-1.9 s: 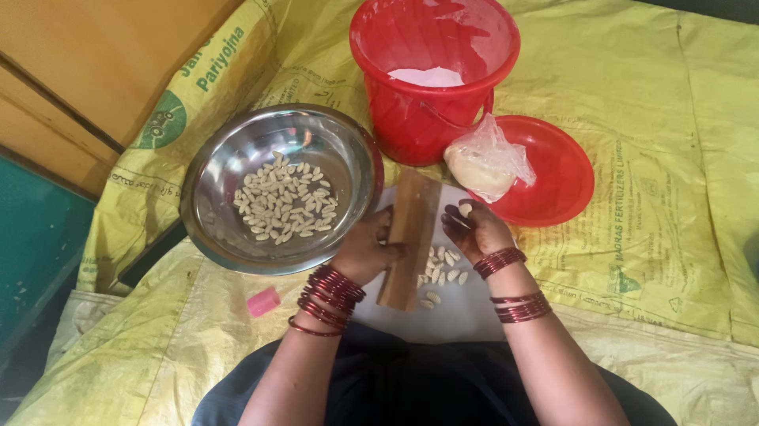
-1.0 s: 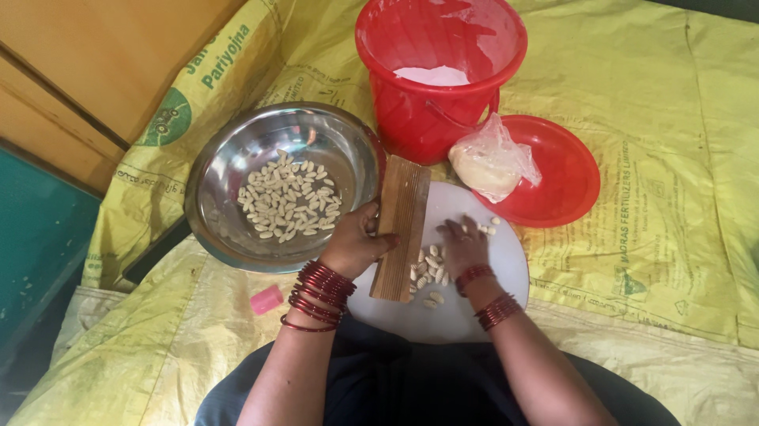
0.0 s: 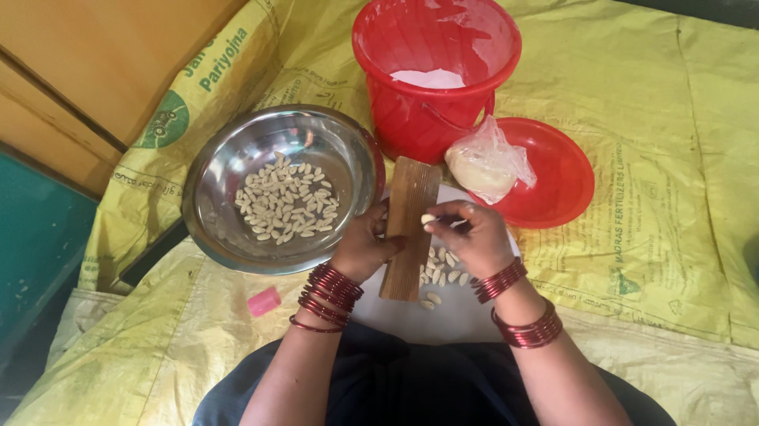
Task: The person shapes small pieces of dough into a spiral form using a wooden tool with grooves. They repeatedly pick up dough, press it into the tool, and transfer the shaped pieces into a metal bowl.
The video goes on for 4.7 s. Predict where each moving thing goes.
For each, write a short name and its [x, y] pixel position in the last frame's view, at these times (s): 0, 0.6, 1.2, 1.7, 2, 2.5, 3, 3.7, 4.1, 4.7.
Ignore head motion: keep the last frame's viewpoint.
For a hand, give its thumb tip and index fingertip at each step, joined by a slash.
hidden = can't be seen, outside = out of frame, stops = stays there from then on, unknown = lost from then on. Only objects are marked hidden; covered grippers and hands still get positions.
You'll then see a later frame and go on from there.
grooved wooden board: [410, 230] [420, 227] [425, 240] [424, 249] [415, 243] [398, 224] [397, 218] [398, 227] [420, 239] [426, 241]
small dough piece: [428, 219] [422, 227] [434, 223] [443, 212] [456, 221] [457, 220] hidden hidden hidden hidden
small dough piece: hidden hidden hidden hidden hidden hidden hidden hidden [450, 217] [427, 243]
left hand: [406, 241]/[402, 199] [415, 245]/[411, 196] [421, 258]/[424, 210] [419, 258]/[420, 216] [408, 254]/[408, 210] [394, 236]/[390, 208] [390, 225]/[388, 203] [368, 206]/[412, 200] [383, 205]/[435, 213] [394, 213]/[435, 221]
right hand: [431, 230]/[433, 217] [419, 235]/[451, 188] [439, 215]/[472, 179] [453, 204]/[451, 189] [464, 197]/[445, 194] [460, 203]/[445, 205] [434, 262]/[436, 266] [470, 241]/[471, 237] [453, 232]/[453, 213] [427, 252]/[430, 236]

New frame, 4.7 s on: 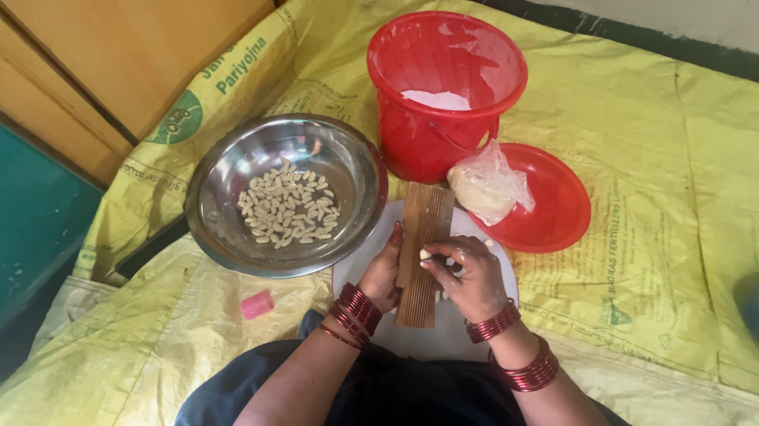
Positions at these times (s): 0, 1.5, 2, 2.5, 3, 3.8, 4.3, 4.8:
grooved wooden board: [423, 254] [437, 278] [430, 277] [418, 261] stops
small dough piece: [425, 254] [453, 249] [472, 229] [463, 249] hidden hidden hidden hidden
left hand: [395, 224]/[433, 235] [416, 241]/[460, 263] [407, 234]/[454, 257] [393, 222]/[439, 243] [390, 222]/[433, 242] stops
right hand: [424, 264]/[429, 249] [453, 242]/[513, 196] [484, 226]/[472, 219] [473, 234]/[462, 241] [466, 260]/[471, 266] [480, 281]/[470, 274] [466, 270]/[470, 268] [456, 234]/[458, 220]

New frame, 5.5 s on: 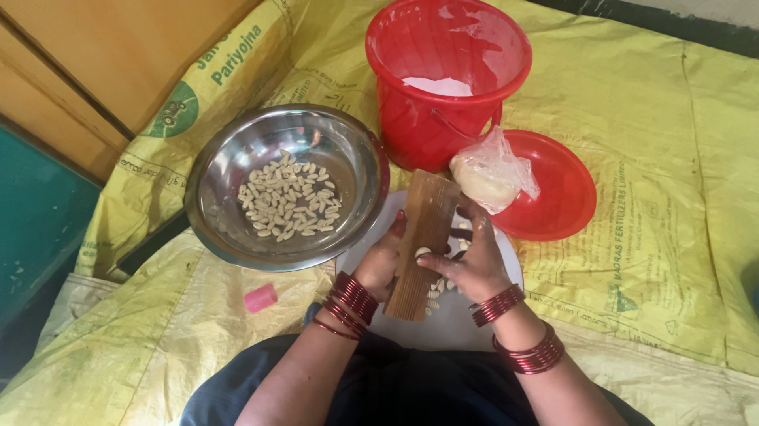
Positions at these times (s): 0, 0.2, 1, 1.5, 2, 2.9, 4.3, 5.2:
grooved wooden board: [422, 246] [425, 253] [424, 258] [419, 253] [422, 256] [404, 241] [401, 238] [419, 248]
small dough piece: [422, 252] [425, 255] [434, 235] [430, 233] [443, 233] hidden hidden hidden
small dough piece: hidden hidden hidden hidden hidden hidden [462, 237] [421, 252]
left hand: [396, 211]/[441, 226] [408, 219]/[448, 235] [404, 218]/[443, 243] [408, 218]/[437, 233] [408, 221]/[438, 232] [387, 210]/[414, 217] [396, 211]/[417, 218] [403, 214]/[440, 229]
right hand: [418, 263]/[459, 199] [423, 260]/[475, 191] [446, 231]/[457, 215] [441, 240]/[447, 229] [447, 240]/[452, 234] [435, 256]/[430, 254] [459, 243]/[463, 233] [418, 258]/[458, 202]

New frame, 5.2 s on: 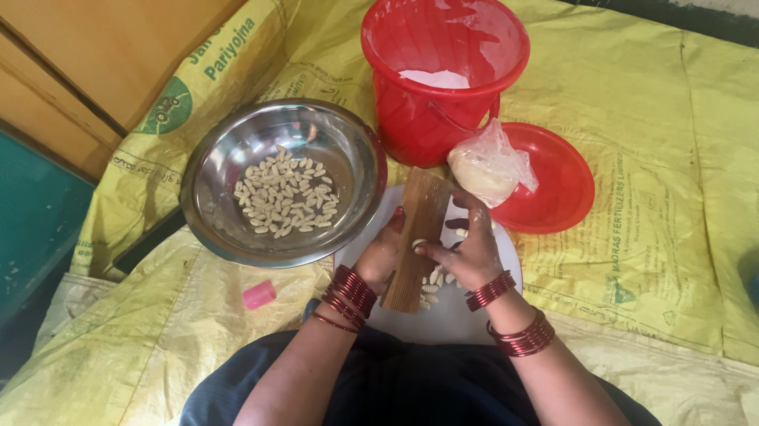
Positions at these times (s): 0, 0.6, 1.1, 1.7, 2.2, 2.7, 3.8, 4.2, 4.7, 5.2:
grooved wooden board: [416, 240] [426, 253] [406, 235] [401, 233] [403, 234] [413, 238] [425, 249] [421, 251] [405, 236] [403, 235]
small dough piece: [419, 244] [449, 214] hidden hidden hidden hidden hidden hidden hidden hidden
small dough piece: hidden hidden hidden hidden hidden [425, 231] [433, 230] [452, 219] hidden hidden
left hand: [399, 205]/[438, 221] [406, 212]/[451, 236] [392, 205]/[418, 215] [384, 200]/[416, 211] [385, 201]/[417, 209] [387, 207]/[423, 214] [404, 214]/[443, 233] [403, 214]/[441, 234] [399, 212]/[418, 208] [380, 199]/[417, 210]
right hand: [415, 250]/[456, 193] [461, 208]/[470, 194] [453, 230]/[446, 226] [491, 246]/[483, 226] [484, 243]/[487, 240] [426, 242]/[428, 230] [438, 224]/[461, 217] [459, 216]/[448, 219] [451, 231]/[445, 239] [461, 241]/[460, 236]

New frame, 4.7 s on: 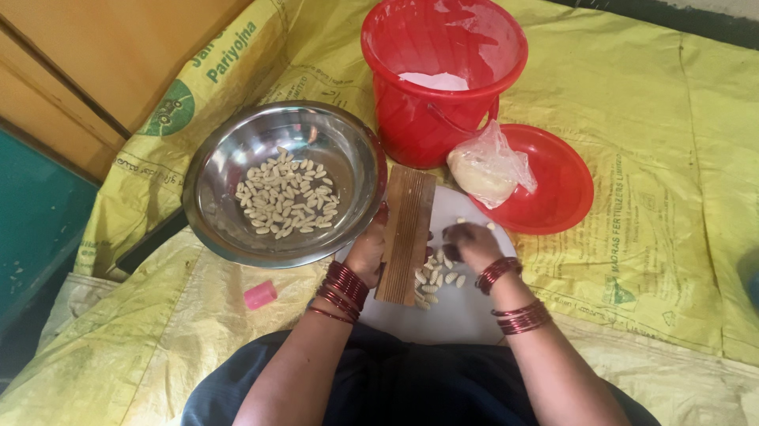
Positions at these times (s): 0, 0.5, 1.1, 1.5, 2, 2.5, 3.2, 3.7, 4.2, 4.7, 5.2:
grooved wooden board: [406, 235] [403, 234] [407, 236] [410, 238] [417, 242] [425, 253] [415, 245] stops
small dough piece: hidden hidden hidden [451, 212] [415, 247] [433, 232] [461, 236] hidden hidden hidden hidden
left hand: [399, 212]/[418, 208] [380, 199]/[417, 210] [388, 202]/[423, 213] [401, 213]/[424, 211] [398, 210]/[427, 212] [407, 216]/[445, 241] [397, 209]/[434, 229] [401, 211]/[424, 219] [387, 204]/[426, 216] [393, 204]/[426, 216] [393, 211]/[422, 215]
right hand: [451, 231]/[445, 239] [461, 241]/[460, 235] [469, 243]/[471, 233] [450, 219]/[453, 203] [411, 255]/[426, 241] [437, 225]/[464, 211] [462, 216]/[448, 223] [494, 218]/[487, 221] [493, 256]/[482, 227] [478, 239]/[482, 231] [417, 257]/[421, 247]

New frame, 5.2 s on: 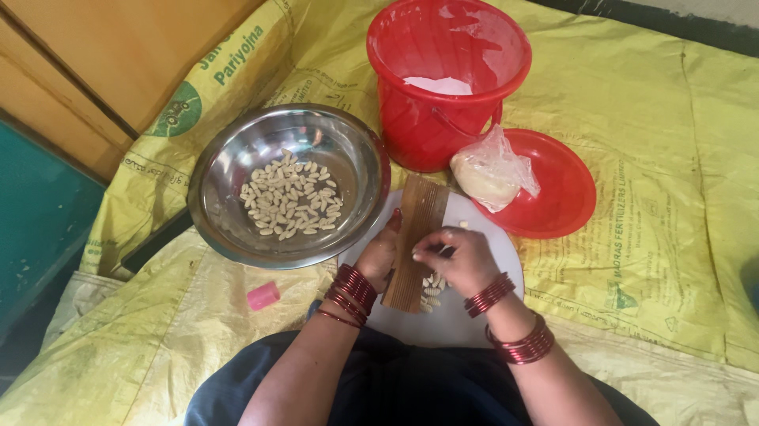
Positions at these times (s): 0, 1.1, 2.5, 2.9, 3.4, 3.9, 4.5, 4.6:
grooved wooden board: [415, 244] [420, 255] [406, 244] [375, 227] [411, 242] [418, 246] [421, 263] [416, 261]
small dough piece: [416, 257] [459, 222] hidden hidden hidden hidden hidden hidden
small dough piece: hidden hidden hidden [460, 236] [415, 245] [419, 245] [437, 238] [435, 238]
left hand: [396, 213]/[424, 217] [409, 221]/[438, 235] [403, 218]/[417, 219] [366, 223]/[367, 217] [399, 222]/[406, 220] [409, 236]/[411, 229] [417, 246]/[419, 240] [416, 245]/[418, 240]
right hand: [419, 258]/[423, 248] [464, 221]/[458, 218] [465, 252]/[473, 245] [456, 240]/[458, 232] [417, 252]/[420, 241] [419, 248]/[441, 243] [459, 218]/[455, 222] [445, 225]/[450, 223]

